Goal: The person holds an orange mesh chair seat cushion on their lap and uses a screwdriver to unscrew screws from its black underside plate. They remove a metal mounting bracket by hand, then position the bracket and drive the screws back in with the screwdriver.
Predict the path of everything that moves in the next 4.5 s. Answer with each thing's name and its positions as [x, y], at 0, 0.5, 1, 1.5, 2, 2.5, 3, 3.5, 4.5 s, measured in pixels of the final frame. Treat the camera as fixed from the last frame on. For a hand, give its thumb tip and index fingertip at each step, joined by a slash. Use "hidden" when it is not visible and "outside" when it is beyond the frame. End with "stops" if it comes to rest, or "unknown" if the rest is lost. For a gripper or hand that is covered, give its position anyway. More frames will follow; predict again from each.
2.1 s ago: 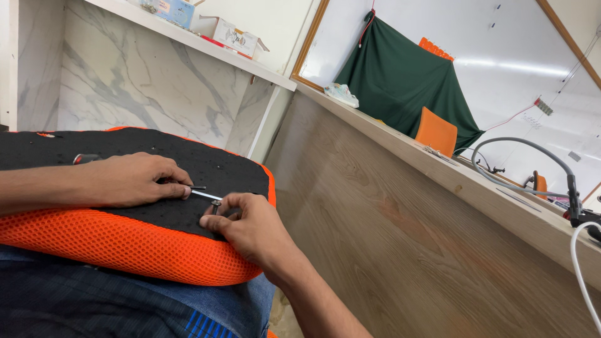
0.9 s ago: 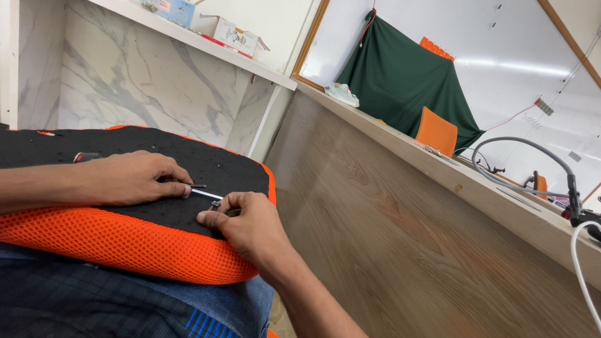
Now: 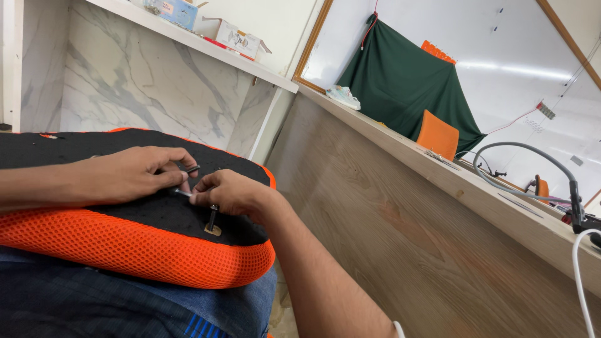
red and black screwdriver: [181, 192] [265, 154] [267, 139] [264, 131] [257, 127] [247, 125] [253, 128] stops
left hand: [191, 176]/[198, 167] [187, 180]/[205, 183] [215, 187]/[208, 202] [214, 212]/[212, 218] [215, 214]/[209, 221] [216, 205]/[215, 213] [215, 213]/[216, 214] [219, 214]/[215, 217] [226, 206]/[230, 203]
right hand: [192, 202]/[194, 205] [259, 182]/[251, 183] [245, 165]/[239, 166] [240, 164]/[234, 167] [236, 164]/[227, 165] [224, 164]/[223, 167] [234, 167]/[224, 162] [233, 167]/[223, 163] [225, 172]/[228, 161]

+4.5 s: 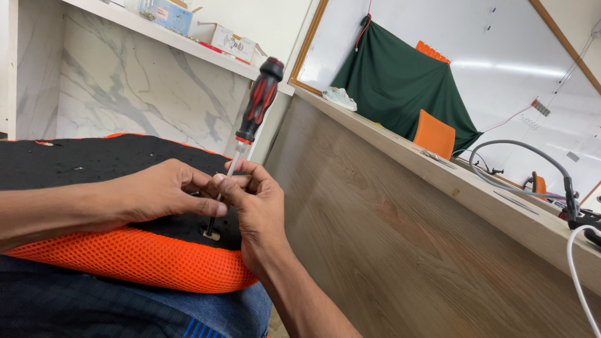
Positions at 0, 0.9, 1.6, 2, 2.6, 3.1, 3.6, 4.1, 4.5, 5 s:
red and black screwdriver: [247, 133] [240, 131] [224, 130] [231, 132] [255, 141] [246, 138] [242, 137] [243, 138] [239, 137] [249, 139]
right hand: [220, 175]/[223, 165] [220, 171]/[213, 172] [214, 176]/[212, 173] [219, 174]/[219, 173] [233, 170]/[221, 167] [231, 172]/[220, 171] [226, 176]/[221, 170] stops

